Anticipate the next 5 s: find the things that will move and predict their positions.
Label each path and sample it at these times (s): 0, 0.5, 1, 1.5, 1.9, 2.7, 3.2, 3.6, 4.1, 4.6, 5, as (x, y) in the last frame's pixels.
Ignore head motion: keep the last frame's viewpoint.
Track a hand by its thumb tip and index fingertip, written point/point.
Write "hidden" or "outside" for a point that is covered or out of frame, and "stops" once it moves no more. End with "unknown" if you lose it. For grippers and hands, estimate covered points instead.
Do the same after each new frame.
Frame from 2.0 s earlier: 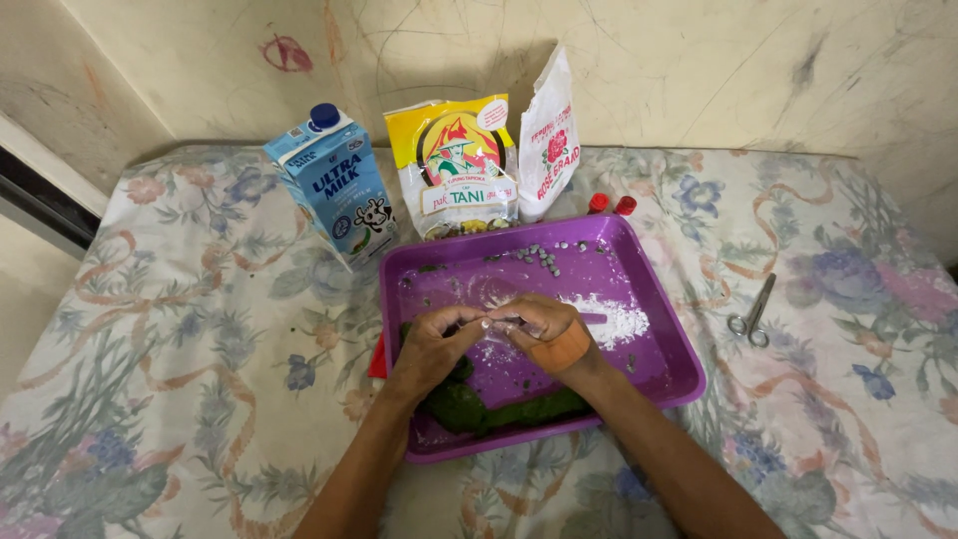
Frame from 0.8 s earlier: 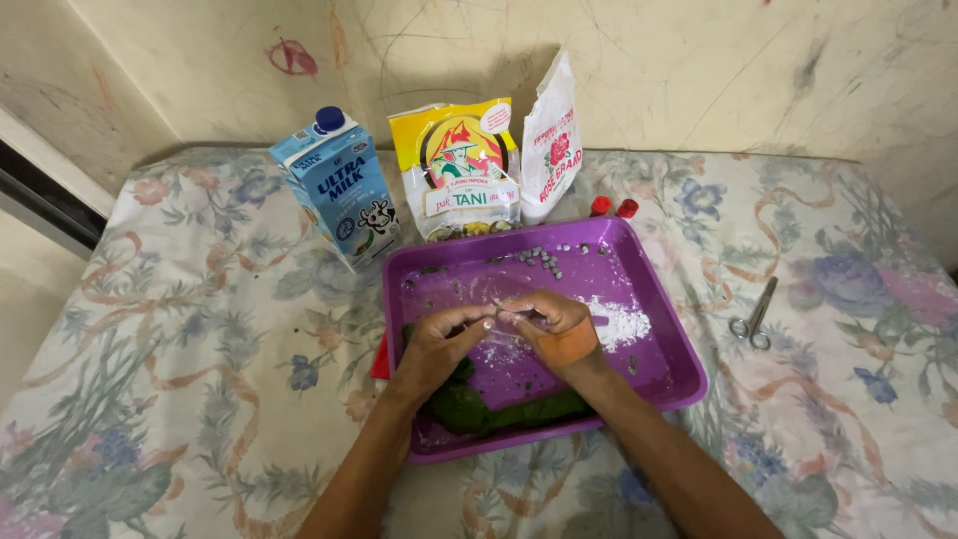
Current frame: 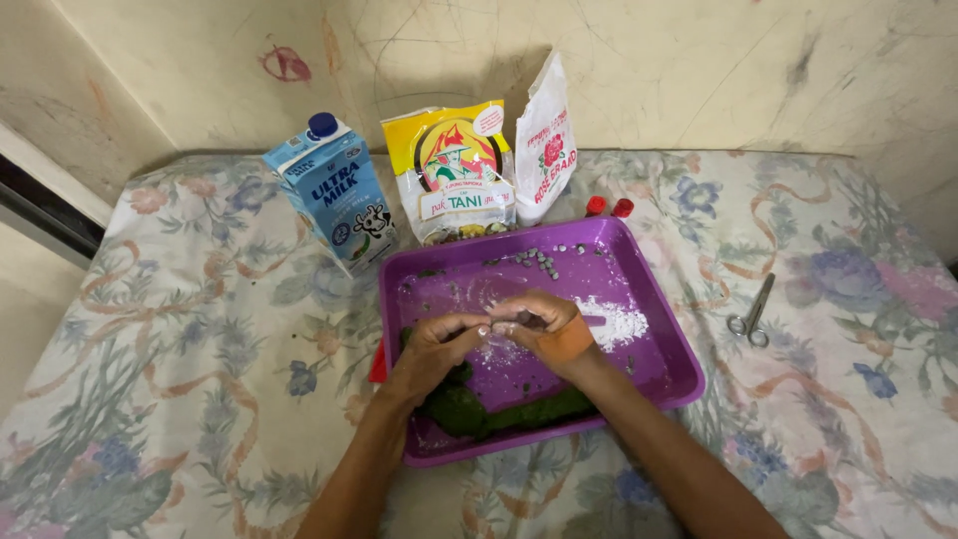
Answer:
small piece of floured green dough: (489, 322) (487, 315) (488, 313) (491, 310) (497, 309) (503, 308) stops
left hand: (487, 331)/(495, 322) (477, 320)/(483, 312) (480, 313)/(487, 304) (480, 313)/(487, 304) (480, 314)/(488, 306) (478, 319)/(484, 310) stops
right hand: (495, 330)/(495, 312) (499, 324)/(495, 310) (502, 314)/(495, 301) (509, 311)/(500, 300) (510, 301)/(502, 307) (527, 297)/(520, 296) (532, 286)/(529, 287) (532, 286)/(520, 278) (529, 290)/(518, 280) (530, 287)/(523, 283) (536, 285)/(527, 280)

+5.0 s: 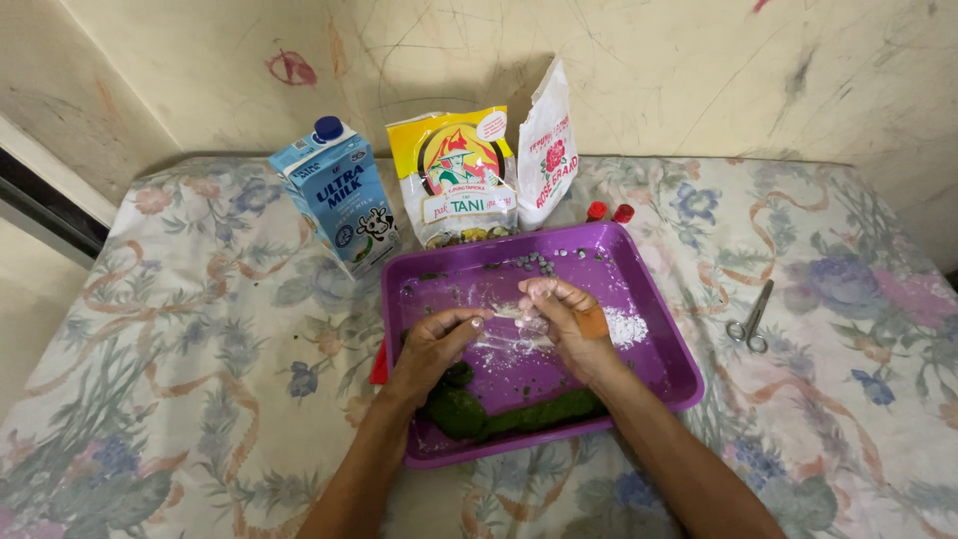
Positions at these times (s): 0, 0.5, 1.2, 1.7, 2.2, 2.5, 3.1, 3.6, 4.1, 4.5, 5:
small piece of floured green dough: (504, 311) (504, 312) (504, 313) (504, 312) (502, 310) (486, 313) (478, 319) (491, 318) stops
left hand: (478, 324)/(484, 315) (478, 323)/(484, 315) (478, 324)/(484, 314) (478, 322)/(485, 313) (480, 317)/(486, 310) (473, 310)/(480, 305) (463, 310)/(475, 305) (491, 325)/(492, 301) (486, 328)/(482, 303) (484, 317)/(484, 308) (493, 323)/(492, 312)
right hand: (535, 288)/(527, 284) (524, 296)/(521, 283) (534, 290)/(524, 285) (527, 291)/(515, 283) (523, 297)/(517, 296) (506, 313)/(499, 304) (500, 342)/(495, 335) (499, 321)/(493, 291) (492, 331)/(484, 323) (493, 325)/(489, 307) (493, 321)/(490, 310)

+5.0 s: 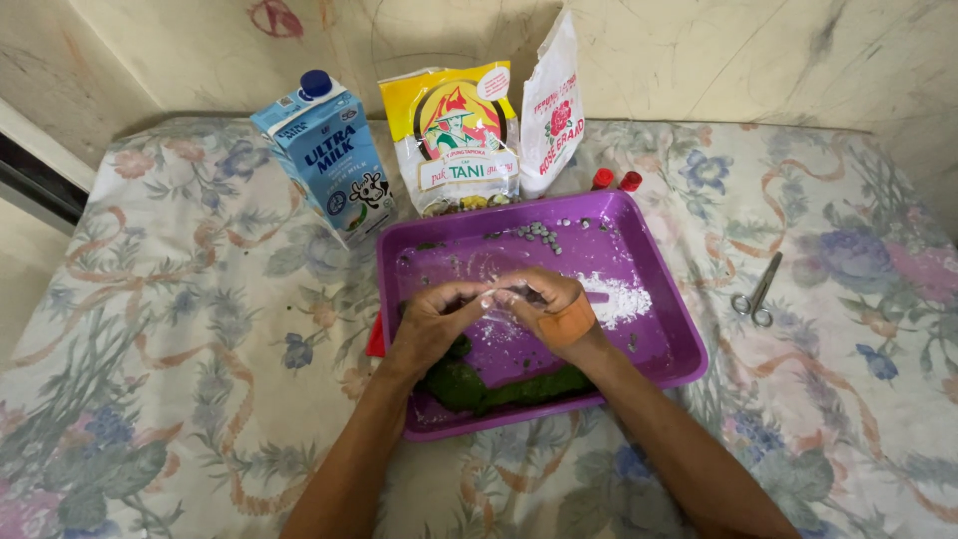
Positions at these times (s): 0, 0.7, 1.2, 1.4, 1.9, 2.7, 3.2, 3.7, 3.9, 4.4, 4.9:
right hand: (495, 295)/(491, 284) (501, 295)/(492, 289) (501, 299)/(492, 286) (493, 303)/(491, 284) (510, 281)/(506, 269) (513, 282)/(502, 273) (519, 281)/(514, 281) (519, 269)/(507, 260) (520, 277)/(509, 256) (523, 271)/(514, 258) (513, 284)/(512, 271)

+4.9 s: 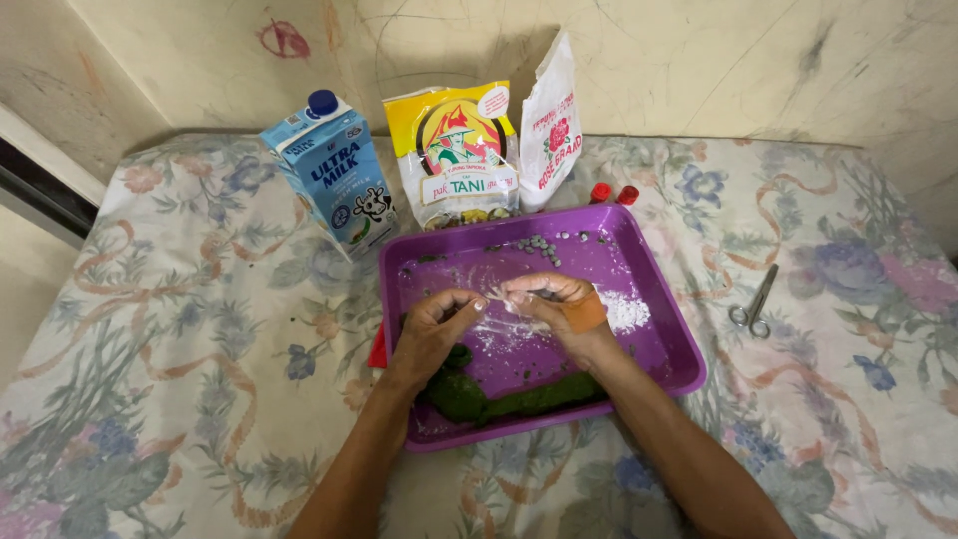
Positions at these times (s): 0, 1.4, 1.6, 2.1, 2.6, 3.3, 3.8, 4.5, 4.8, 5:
small piece of floured green dough: (497, 296) (486, 305) (487, 307) (490, 310) (497, 317) (490, 296) (493, 294) stops
left hand: (481, 304)/(487, 304) (484, 310)/(482, 284) (487, 306)/(487, 295) (488, 312)/(486, 300) (495, 320)/(495, 312) (471, 297)/(472, 290) stops
right hand: (512, 295)/(511, 282) (492, 311)/(485, 302) (493, 311)/(487, 303) (490, 315)/(490, 307) (493, 315)/(496, 310) (508, 298)/(504, 295) (517, 290)/(511, 288) (513, 290)/(511, 277) (517, 285)/(513, 282) (521, 282)/(511, 283)

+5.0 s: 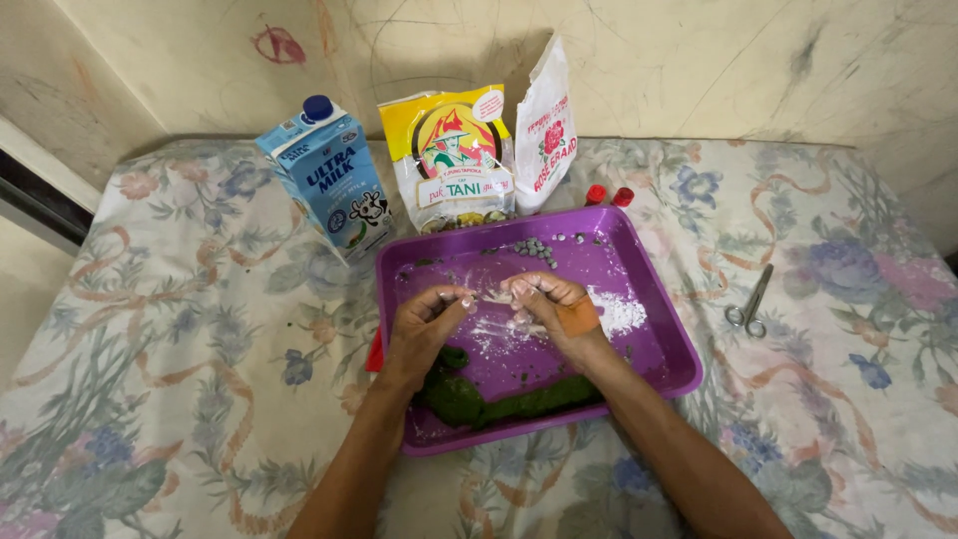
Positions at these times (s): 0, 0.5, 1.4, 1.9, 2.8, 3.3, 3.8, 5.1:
small piece of floured green dough: (495, 296) (498, 297) (487, 299) (490, 296) (462, 301) (479, 309) stops
right hand: (516, 284)/(507, 285) (514, 287)/(503, 277) (503, 304)/(500, 290) (514, 283)/(505, 285) (520, 296)/(512, 268) (488, 319)/(478, 309) (485, 317)/(483, 287) (490, 316)/(486, 301)

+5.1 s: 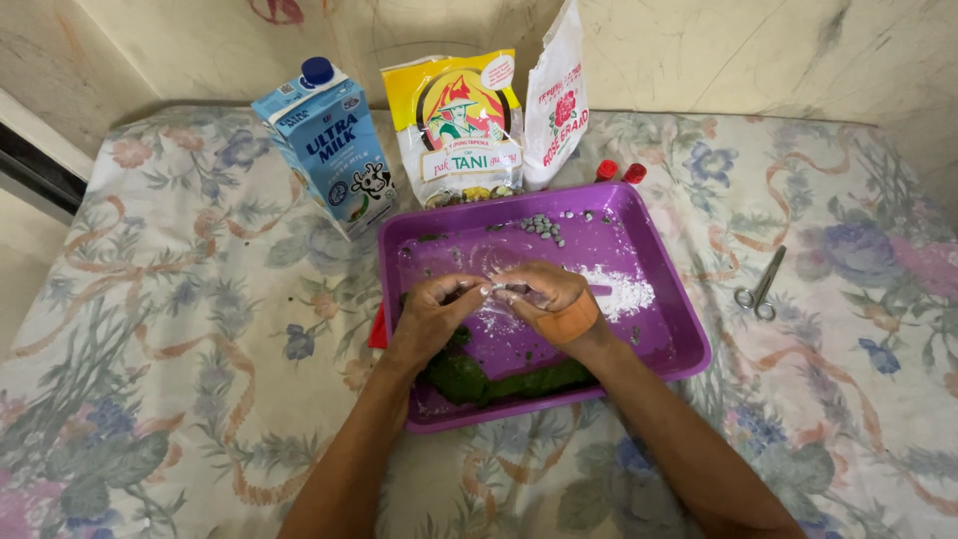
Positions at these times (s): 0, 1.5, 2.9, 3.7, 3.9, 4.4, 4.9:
small piece of floured green dough: (493, 287) (643, 214) (586, 235) stops
left hand: (489, 287)/(489, 282) (453, 264)/(456, 261) stops
right hand: (498, 295)/(494, 279) (646, 206)/(645, 197) (588, 229)/(578, 216) (583, 233)/(576, 223) (584, 232)/(575, 224) (576, 235)/(568, 220) (583, 235)/(577, 231)

